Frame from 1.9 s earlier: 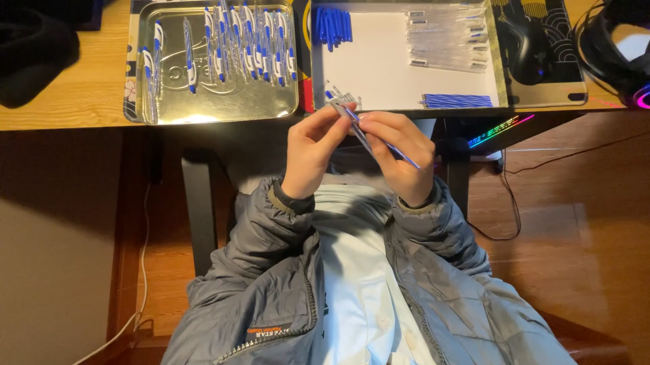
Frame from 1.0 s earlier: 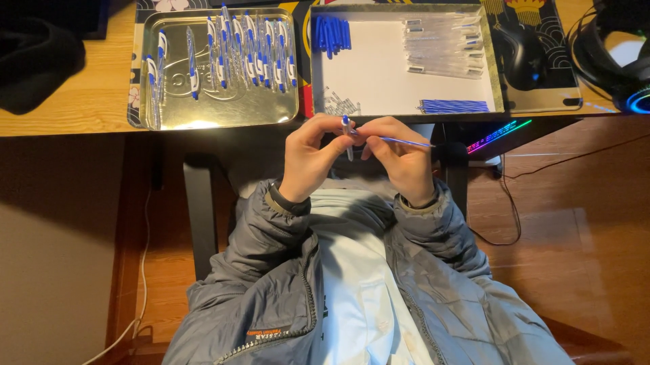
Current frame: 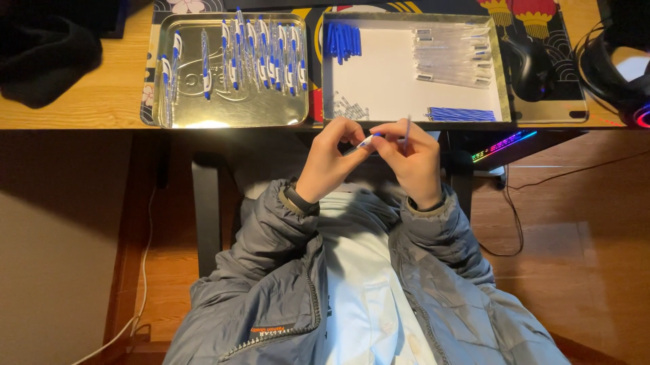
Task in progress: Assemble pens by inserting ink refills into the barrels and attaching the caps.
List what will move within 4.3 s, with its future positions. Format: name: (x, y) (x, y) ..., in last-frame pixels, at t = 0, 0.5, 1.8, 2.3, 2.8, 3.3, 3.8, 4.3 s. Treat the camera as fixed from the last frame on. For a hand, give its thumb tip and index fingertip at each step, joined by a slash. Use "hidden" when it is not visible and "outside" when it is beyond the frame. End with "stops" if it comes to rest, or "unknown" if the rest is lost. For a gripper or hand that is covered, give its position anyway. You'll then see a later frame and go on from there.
clear pen barrel with white clip: (361, 147) (369, 149) (375, 146) (381, 152) (379, 148) (384, 150) (384, 152) (380, 144)
blue ink refill: (407, 132) (430, 138) (392, 18) (374, 41) hidden hidden hidden hidden
blue pen plunger: (377, 135) (386, 140) (369, 46) (366, 43) stops
black computer mouse: (529, 67) (529, 67) (529, 67) (529, 67) (529, 67) (528, 65) (526, 52) (528, 59)
left hand: (374, 145)/(361, 141) (377, 157)/(370, 148) (375, 156)/(379, 148) (381, 159)/(385, 152) (379, 156)/(384, 149) (383, 159)/(387, 153) (385, 158)/(390, 151) (381, 152)/(387, 141)
right hand: (371, 137)/(375, 129) (389, 132)/(386, 128) (370, 24)/(375, 11) (366, 51)/(377, 58) unknown

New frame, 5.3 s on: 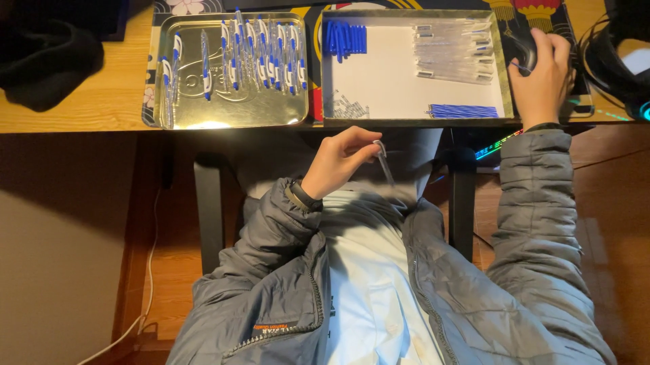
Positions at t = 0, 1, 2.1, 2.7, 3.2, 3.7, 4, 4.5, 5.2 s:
clear pen barrel with white clip: (385, 163) (384, 148) hidden hidden (478, 15) (454, 40) stops
blue ink refill: hidden (453, 149) hidden hidden hidden hidden hidden (430, 24) (366, 74)
blue ink refill: hidden hidden (376, 112) (377, 111) (378, 110) (378, 109) (377, 104) (385, 121) (384, 126)
black computer mouse: (527, 49) (514, 61) stops
left hand: (377, 149)/(380, 139) (349, 127)/(361, 121) (362, 136)/(368, 137) (359, 136)/(368, 136) (361, 135)/(368, 136) (359, 134)/(367, 135) (358, 132)/(365, 131) (365, 141)/(373, 140) (365, 140)/(373, 138)
right hand: (519, 60)/(533, 33) (433, 121)/(424, 108) unknown

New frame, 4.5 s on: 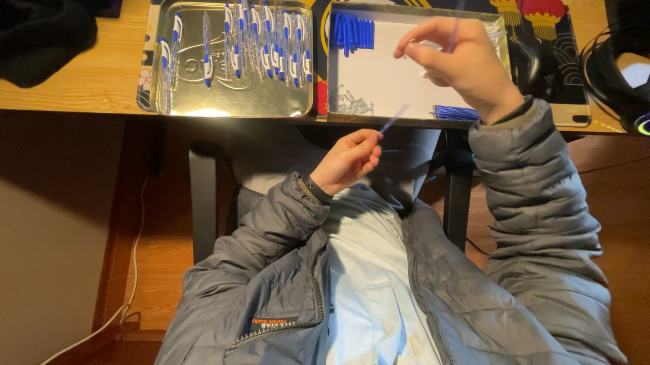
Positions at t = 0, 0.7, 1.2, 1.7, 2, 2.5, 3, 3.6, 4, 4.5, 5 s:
blue ink refill: (456, 22) (379, 69) (396, 110) (473, 73) (469, 86) (479, 80) (531, 41) (563, 52) (544, 53) (528, 65) (533, 63)
blue ink refill: (393, 120) (392, 125) (379, 115) (461, 83) (461, 101) (466, 106) stops
clear pen barrel with white clip: (229, 43) (229, 43) (229, 43) (229, 43) (229, 43) (229, 43) (229, 43) (219, 45) (218, 68) (308, 147) (363, 194)
black computer mouse: (537, 68) (537, 68) (537, 68) (537, 68) (537, 68) (537, 68) (537, 68) (537, 68) (553, 67) (553, 69) (562, 68)
left hand: (374, 139)/(381, 139) (375, 138)/(382, 136) (366, 128)/(379, 121) (363, 125)/(375, 126) (361, 122)/(372, 123) (315, 93)/(326, 89) (228, 70)/(218, 66) (211, 57)/(205, 64) (197, 72)/(193, 70) (309, 116)/(309, 114) (387, 187)/(381, 184)
right hand: (402, 57)/(395, 58) (368, 82)/(371, 88) (376, 114)/(369, 112) (466, 88)/(465, 85) (463, 102)/(463, 103) (463, 88)/(473, 95) (518, 43)/(507, 73) (559, 52)/(558, 40) (540, 59)/(545, 38) (523, 69)/(536, 46) (526, 67)/(539, 45)

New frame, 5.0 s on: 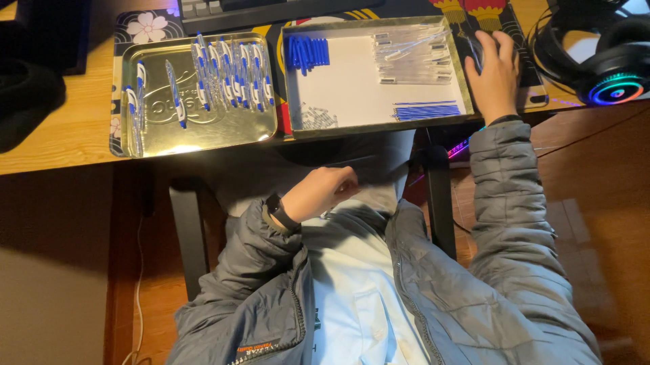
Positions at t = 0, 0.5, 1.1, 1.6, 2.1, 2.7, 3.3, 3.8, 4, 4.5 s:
blue ink refill: (475, 54) (476, 54) (474, 54) (473, 55) (514, 47) (476, 119) (369, 132) (347, 145) (345, 151) (373, 132)
clear pen barrel with white clip: (335, 201) (320, 187) (334, 202) (348, 188) (345, 191) (336, 158) (316, 134) (321, 141) (320, 138) (322, 145)
blue pen plunger: hidden hidden hidden (375, 187) (373, 192) (356, 146) (322, 109) (306, 115) (298, 118) (318, 129)
left hand: (357, 190)/(351, 188) (310, 196)/(308, 197) (334, 196)/(317, 198) (345, 192)/(350, 186) (349, 195)/(351, 196) (341, 162)/(343, 157) (313, 130)/(325, 130) (314, 127)/(311, 118) (318, 131)/(314, 122) (334, 145)/(321, 135)
right hand: (470, 58)/(477, 36) (472, 59)/(479, 37) (470, 60)/(476, 38) (471, 59)/(474, 35) (510, 46)/(508, 28) (479, 107)/(458, 91) (357, 129)/(352, 121) (333, 139)/(327, 134) (329, 143)/(324, 138) (360, 130)/(352, 124)

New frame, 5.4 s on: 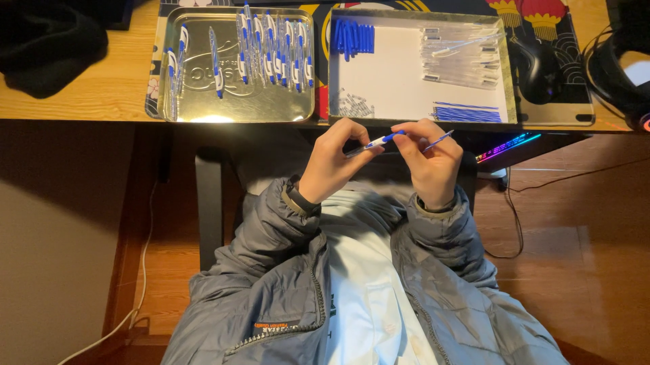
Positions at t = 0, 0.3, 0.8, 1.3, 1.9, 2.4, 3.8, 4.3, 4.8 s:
blue ink refill: (437, 142) (445, 144) (394, 72) (358, 20) hidden hidden (551, 34) (544, 46) (502, 76)
clear pen barrel with white clip: (367, 148) (373, 147) (375, 155) (379, 163) (383, 163) (387, 165) stops
blue pen plunger: (391, 137) (397, 138) (439, 36) (364, 46) (379, 45) (381, 45) (379, 40) stops
left hand: (378, 148)/(366, 145) (380, 155)/(374, 143) (382, 164)/(380, 152) (383, 176)/(384, 162) (386, 173)/(387, 163) (388, 177)/(389, 165) (390, 169)/(393, 166) (389, 169)/(393, 167) (376, 150)/(382, 131)
right hand: (394, 132)/(394, 129) (402, 131)/(404, 129) (425, 56)/(430, 50) (363, 40)/(364, 40) (422, 41)/(420, 39) (390, 44)/(396, 47) (546, 34)/(535, 35) (539, 44)/(540, 43) (484, 65)/(472, 62)

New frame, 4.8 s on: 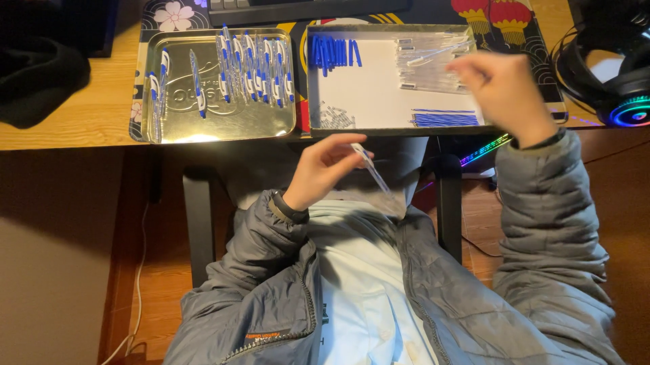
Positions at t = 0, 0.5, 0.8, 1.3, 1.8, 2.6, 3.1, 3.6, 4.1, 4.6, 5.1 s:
blue ink refill: (474, 81) (417, 127) (424, 108) (553, 32) (429, 22) (400, 53) (379, 75) (369, 82) (368, 109) (434, 88) (439, 93)
clear pen barrel with white clip: (372, 169) (372, 131) (384, 118) (451, 43) (447, 29) hidden hidden hidden hidden (437, 39) (437, 39)
blue ink refill: hidden hidden hidden (372, 118) (374, 114) (357, 107) (349, 105) (347, 101) (340, 118) (425, 89) (432, 100)
left hand: (359, 158)/(364, 140) (336, 133)/(341, 126) (350, 144)/(357, 136) (350, 143)/(358, 142) (351, 143)/(359, 144) (341, 135)/(351, 136) (334, 133)/(347, 137) (332, 130)/(346, 133) (332, 133)/(348, 135) (330, 131)/(358, 133) (334, 131)/(355, 152)
right hand: (455, 72)/(444, 70) (399, 138)/(386, 123) (381, 128)/(377, 115) (474, 22)/(458, 36) (440, 28)/(436, 20) (392, 88)/(360, 82) (369, 93)/(366, 94) (366, 103)/(364, 102) (341, 123)/(335, 117) (424, 91)/(422, 87) (433, 101)/(439, 98)

